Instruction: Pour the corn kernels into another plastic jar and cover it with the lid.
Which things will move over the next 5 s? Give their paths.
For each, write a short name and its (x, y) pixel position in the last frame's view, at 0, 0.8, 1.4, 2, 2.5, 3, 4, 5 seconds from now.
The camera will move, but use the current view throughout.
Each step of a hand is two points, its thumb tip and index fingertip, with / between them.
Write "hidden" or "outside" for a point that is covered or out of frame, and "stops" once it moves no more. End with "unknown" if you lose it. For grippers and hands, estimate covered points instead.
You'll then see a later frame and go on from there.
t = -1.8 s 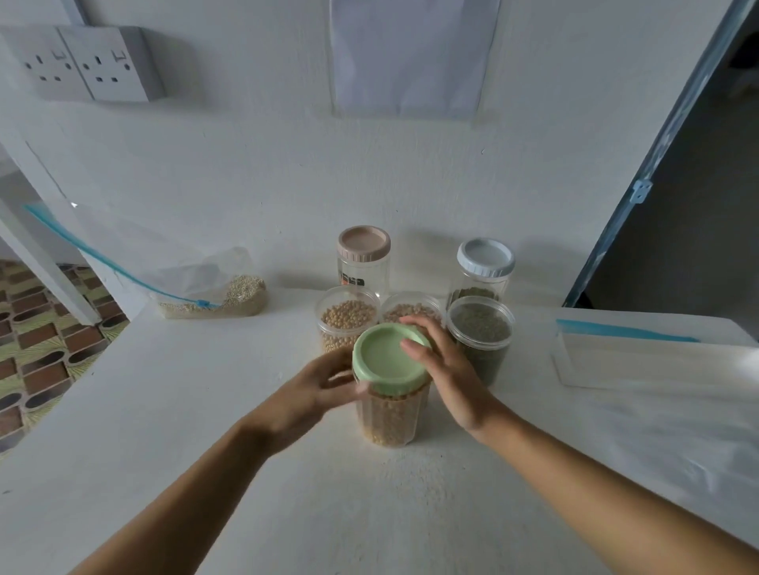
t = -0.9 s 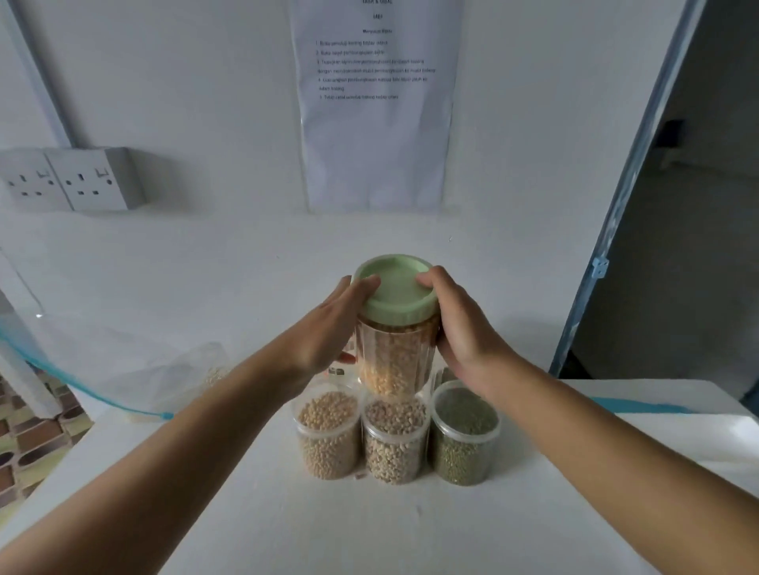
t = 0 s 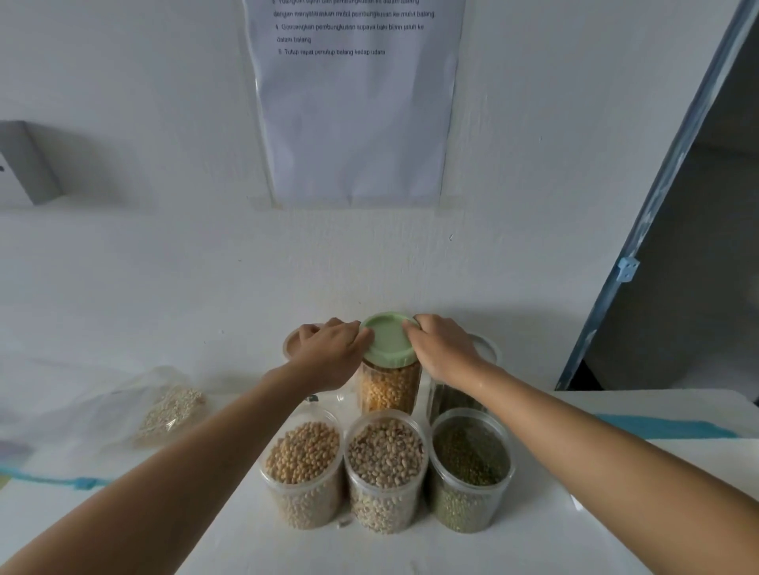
clear plastic jar with label: (323, 397) (323, 397) (313, 388) (250, 411) outside outside outside outside
pink jar lid: (295, 343) (295, 343) (311, 350) (248, 365) (234, 550) outside outside outside
left hand: (355, 332)/(350, 344) (376, 337)/(373, 332) (332, 350)/(310, 325) (235, 324)/(238, 313) (226, 481)/(221, 451) outside/(317, 517) outside/(346, 504) outside/(367, 518)
right hand: (405, 317)/(413, 348) (404, 338)/(411, 345) (343, 341)/(349, 339) (284, 323)/(287, 307) (288, 425)/(264, 423) (319, 506)/(319, 494) outside (399, 546)/(369, 474)

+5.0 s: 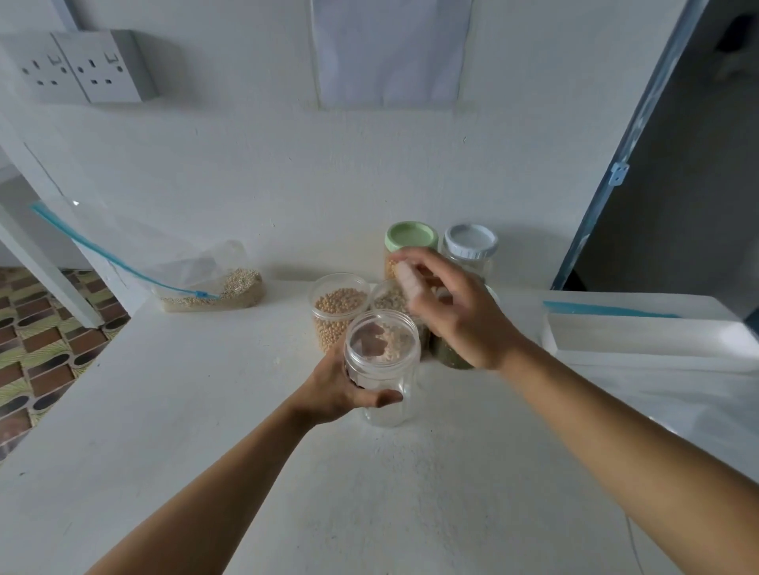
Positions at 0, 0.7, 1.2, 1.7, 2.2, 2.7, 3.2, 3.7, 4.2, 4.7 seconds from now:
clear plastic jar with label: (383, 372) (401, 379) (393, 377) stops
pink jar lid: (412, 286) (459, 415) (459, 427) stops
clear zip bag of pale grains: (178, 268) (178, 268) (178, 268) (178, 268) (168, 263) (128, 276) (170, 302) (215, 295) (198, 298) (193, 304)
left hand: (399, 391)/(387, 327) (416, 408)/(387, 329) (265, 331)/(269, 323) (178, 304)/(180, 274) (167, 238)/(173, 229) (154, 165)/(173, 165) (206, 177)/(218, 188) (151, 177)/(162, 184) (107, 175)/(123, 179) (179, 198)/(189, 205)
right hand: (408, 294)/(391, 263) (463, 402)/(460, 380) (379, 294)/(376, 297) (221, 308)/(212, 261) (198, 237)/(199, 231) (166, 180)/(175, 199) (223, 188)/(223, 189) (310, 189)/(300, 190) (265, 189)/(266, 184) (220, 197)/(215, 186)

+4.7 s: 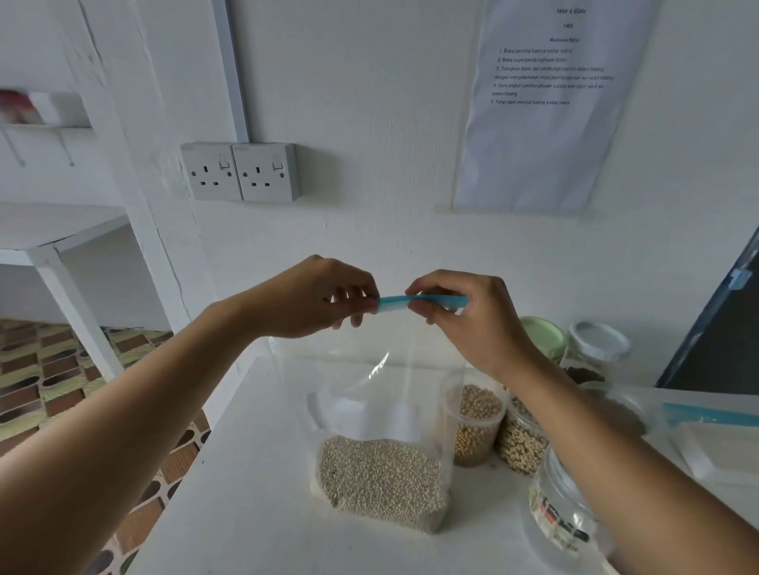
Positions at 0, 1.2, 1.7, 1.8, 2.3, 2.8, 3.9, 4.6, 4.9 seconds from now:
clear zip bag of pale grains: (377, 417) (363, 431) (350, 416) (353, 414) (354, 429) (322, 456) (318, 385) (334, 409) (335, 410)
left hand: (371, 306)/(376, 312) (385, 332)/(390, 341) (307, 294)/(312, 302) (300, 289)/(303, 295) (339, 332)/(336, 330) (298, 304)/(317, 321) (260, 356)/(275, 362) (240, 397)/(256, 391) (246, 439)/(251, 414)
right hand: (412, 306)/(408, 295) (383, 321)/(388, 350) (405, 331)/(424, 355) (418, 335)/(438, 349) (406, 381)/(398, 387) (259, 431)/(273, 411) (341, 240)/(360, 248) (387, 271)/(399, 285) (376, 274)/(385, 286)

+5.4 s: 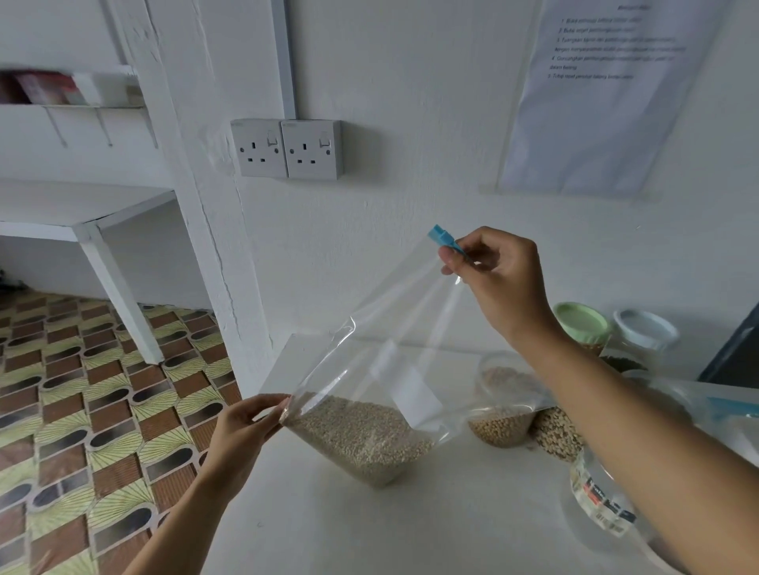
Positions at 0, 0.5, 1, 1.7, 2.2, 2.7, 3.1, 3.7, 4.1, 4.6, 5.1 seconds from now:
clear zip bag of pale grains: (389, 382) (389, 376) (400, 360) (397, 359) (395, 362) (395, 363) (389, 321) (450, 294) (520, 304) (567, 329) (576, 322)
left hand: (285, 410)/(294, 403) (267, 370)/(280, 375) (262, 340)/(273, 348) (271, 343)/(276, 338) (266, 341)/(276, 346) (291, 350)/(299, 357) (281, 284)/(286, 292) (315, 206)/(324, 220) (360, 190)/(372, 209) (406, 190)/(418, 209) (436, 154)/(444, 187)
right hand: (444, 249)/(451, 260) (452, 241)/(458, 254) (479, 256)/(483, 268) (477, 256)/(482, 267) (473, 255)/(479, 269) (463, 263)/(469, 267) (503, 226)/(505, 230) (643, 187)/(639, 189) (756, 198)/outside outside outside

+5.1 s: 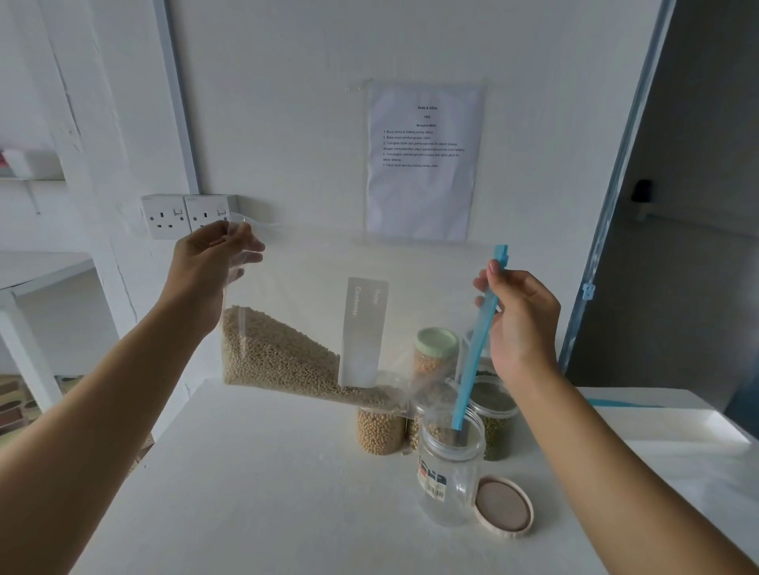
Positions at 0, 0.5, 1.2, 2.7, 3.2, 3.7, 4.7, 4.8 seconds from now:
clear zip bag of pale grains: (353, 325) (357, 319) (364, 322) (370, 325) stops
left hand: (252, 222)/(257, 243) (261, 204)/(266, 223) (277, 203)/(280, 218) (288, 203)/(291, 219) (292, 200)/(292, 217) (297, 198)/(298, 215) (298, 194)/(296, 209) (298, 193)/(297, 208)
right hand: (491, 266)/(485, 273) (501, 265)/(495, 272) (506, 278)/(503, 286) (512, 282)/(507, 292) (514, 281)/(510, 291) stops

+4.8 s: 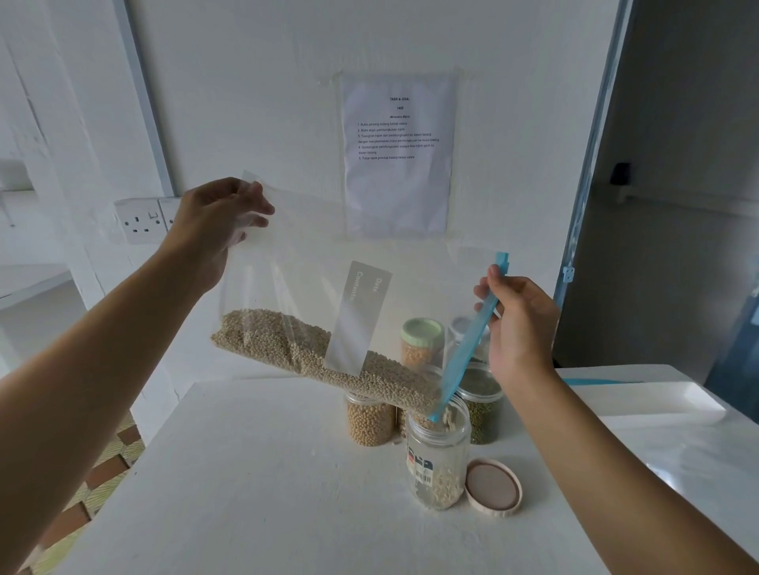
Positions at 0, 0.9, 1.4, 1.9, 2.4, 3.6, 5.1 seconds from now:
left hand: (269, 189)/(268, 204) (272, 187)/(269, 200) (277, 183)/(275, 196) (278, 185)/(276, 200) (272, 182)/(272, 197) (268, 177)/(268, 190) (271, 168)/(269, 181)

